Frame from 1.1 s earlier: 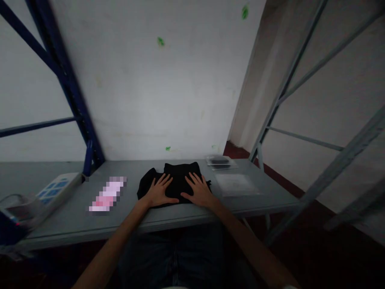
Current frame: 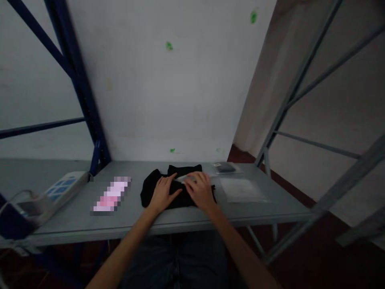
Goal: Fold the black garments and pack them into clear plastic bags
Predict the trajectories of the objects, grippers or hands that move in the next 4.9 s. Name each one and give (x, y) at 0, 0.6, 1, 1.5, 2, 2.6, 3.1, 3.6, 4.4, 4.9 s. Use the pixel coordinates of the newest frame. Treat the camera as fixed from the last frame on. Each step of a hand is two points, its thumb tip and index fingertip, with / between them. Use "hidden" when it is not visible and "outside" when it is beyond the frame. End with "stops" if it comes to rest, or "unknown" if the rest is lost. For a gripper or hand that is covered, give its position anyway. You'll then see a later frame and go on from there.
clear plastic bag: (191, 177) (189, 182) (188, 180) (187, 183) (183, 181) (166, 167) (184, 179) (182, 178) (180, 180) (220, 177)
black garment: (192, 179) (191, 183) (189, 182) (189, 187) (188, 186) (189, 177) (199, 177) stops
left hand: (180, 190)/(179, 175) (175, 188)/(182, 181) (172, 185)/(177, 180) (177, 191)/(181, 185) (176, 191)/(179, 179) (155, 178)/(156, 173) (169, 186)/(176, 177) (170, 188)/(174, 180) (181, 192)/(185, 190) (178, 189)/(180, 185)
right hand: (189, 181)/(186, 180) (189, 186)/(187, 186) (205, 179)/(203, 179) (190, 193)/(188, 183) (194, 187)/(188, 181) (197, 181)/(196, 171) (202, 182)/(200, 170) (196, 185)/(193, 174) (193, 184)/(191, 181) (242, 177)/(238, 175)

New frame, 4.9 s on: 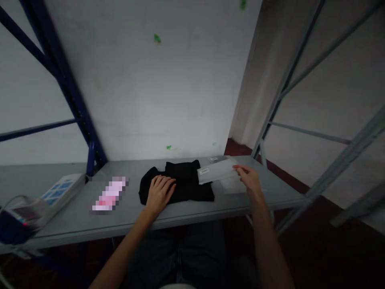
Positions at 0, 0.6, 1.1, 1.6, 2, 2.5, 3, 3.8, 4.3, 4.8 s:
clear plastic bag: (217, 170) (238, 179) stops
black garment: (186, 173) (186, 173) (184, 174) (180, 174) (180, 174) (178, 176) (158, 179) (180, 175) (176, 175) (168, 179)
left hand: (175, 185)/(177, 181) (170, 183)/(173, 180) (166, 184)/(167, 181) (166, 185)/(167, 183) (166, 185)/(166, 183) (166, 184)/(167, 182) (157, 176)/(157, 176) (170, 171)/(163, 165) (163, 176)/(160, 174) (143, 172)/(142, 175)
right hand: (237, 169)/(233, 167) (256, 178)/(255, 175) (183, 182)/(185, 170) (197, 181)/(194, 173) (198, 176)/(195, 172) (196, 182)/(199, 174) (175, 171)/(173, 166) (203, 173)/(204, 171) (186, 177)/(192, 180) (159, 165)/(161, 167)

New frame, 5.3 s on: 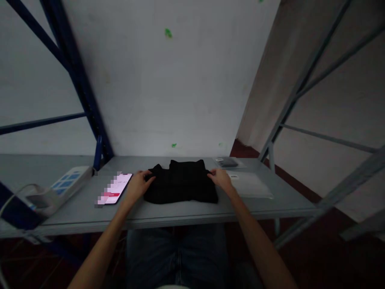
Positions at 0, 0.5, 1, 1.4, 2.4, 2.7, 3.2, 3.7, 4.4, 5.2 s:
black garment: (180, 178) (182, 179) (183, 185) (181, 185) (186, 183) (186, 176) (187, 180) (181, 193) stops
clear plastic bag: (229, 163) (229, 163) (229, 163) (229, 163) (229, 163) (229, 163) (229, 163) (229, 163) (231, 163) (199, 171)
black garment: (229, 163) (229, 163) (229, 163) (229, 163) (229, 163) (229, 163) (229, 163) (229, 163) (233, 163) (198, 171)
left hand: (154, 176)/(152, 175) (160, 182)/(158, 169) (157, 191)/(160, 189) (152, 187)/(155, 183) (172, 183)/(174, 183) (172, 158)/(173, 158) (181, 172)/(181, 168) (176, 173)/(177, 167) (198, 194)/(199, 183) (187, 184)/(191, 180)
right hand: (209, 175)/(210, 174) (210, 177)/(210, 172) (219, 196)/(213, 192) (221, 195)/(213, 189) (214, 181)/(209, 178) (210, 158)/(208, 155) (193, 170)/(191, 165) (186, 175)/(193, 165) (223, 167)/(221, 166) (190, 184)/(188, 184)

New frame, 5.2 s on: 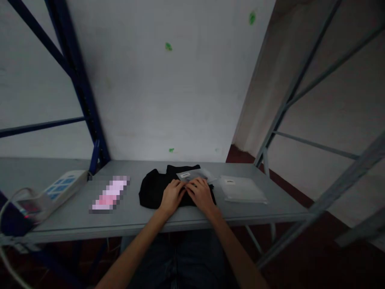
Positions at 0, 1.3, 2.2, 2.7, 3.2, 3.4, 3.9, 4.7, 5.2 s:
clear plastic bag: (196, 176) (183, 184) (168, 175) (155, 163) (181, 177) (182, 180) (185, 182) (195, 182) (239, 188)
black garment: (194, 176) (184, 186) (204, 174) (188, 178) (194, 171) stops
left hand: (184, 188)/(188, 185) (171, 187)/(174, 179) (153, 177)/(151, 180) (135, 173)/(131, 176) (165, 178)/(156, 170) (177, 184)/(171, 167) (178, 186)/(181, 183) (183, 193)/(186, 182) (176, 188)/(177, 185)
right hand: (187, 189)/(184, 188) (192, 188)/(187, 183) (209, 178)/(207, 172) (199, 188)/(193, 181) (200, 176)/(198, 176) (193, 180)/(188, 178) (194, 179)/(188, 181) (203, 184)/(198, 177) (242, 200)/(238, 190)

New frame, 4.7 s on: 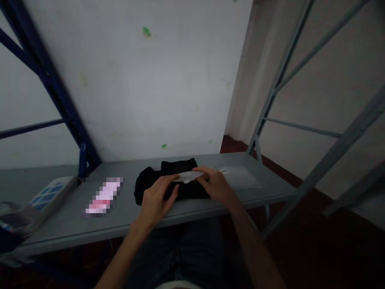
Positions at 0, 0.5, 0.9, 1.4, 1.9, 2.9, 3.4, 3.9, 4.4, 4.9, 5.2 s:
clear plastic bag: (188, 176) (234, 177) stops
black garment: (181, 166) (181, 166) (181, 166) (182, 172) (181, 172) (176, 174) (173, 173) (176, 175) (176, 176) (177, 177) (175, 174)
left hand: (177, 188)/(179, 177) (171, 183)/(172, 181) (168, 184)/(168, 182) (167, 188)/(166, 180) (166, 191)/(164, 183) (163, 186)/(160, 179) (158, 176)/(155, 174) (166, 185)/(163, 178) (164, 186)/(162, 182) (176, 184)/(174, 173) (168, 181)/(169, 172)
right hand: (197, 177)/(191, 171) (237, 188)/(233, 178) (239, 190)/(234, 178) (187, 187)/(187, 172) (201, 180)/(195, 169) (196, 173)/(200, 174) (178, 160)/(176, 162) (198, 173)/(199, 172) (199, 170)/(201, 168) (196, 175)/(195, 172) (195, 179)/(194, 174)

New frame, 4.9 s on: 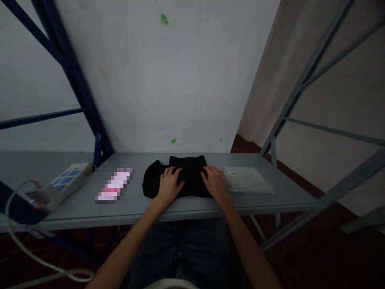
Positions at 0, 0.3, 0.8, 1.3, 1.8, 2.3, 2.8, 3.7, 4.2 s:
black garment: (188, 173) (187, 173) (178, 173) (179, 174) (181, 166) (183, 176) (181, 178) (185, 173) (181, 177)
left hand: (184, 180)/(182, 169) (176, 176)/(177, 167) unknown
right hand: (204, 173)/(203, 169) (203, 177)/(202, 172) (206, 178)/(204, 170) (208, 173)/(208, 169) (214, 162)/(213, 158) (213, 175)/(211, 170) (222, 189)/(214, 189) (205, 151)/(204, 149) (186, 170)/(188, 164)

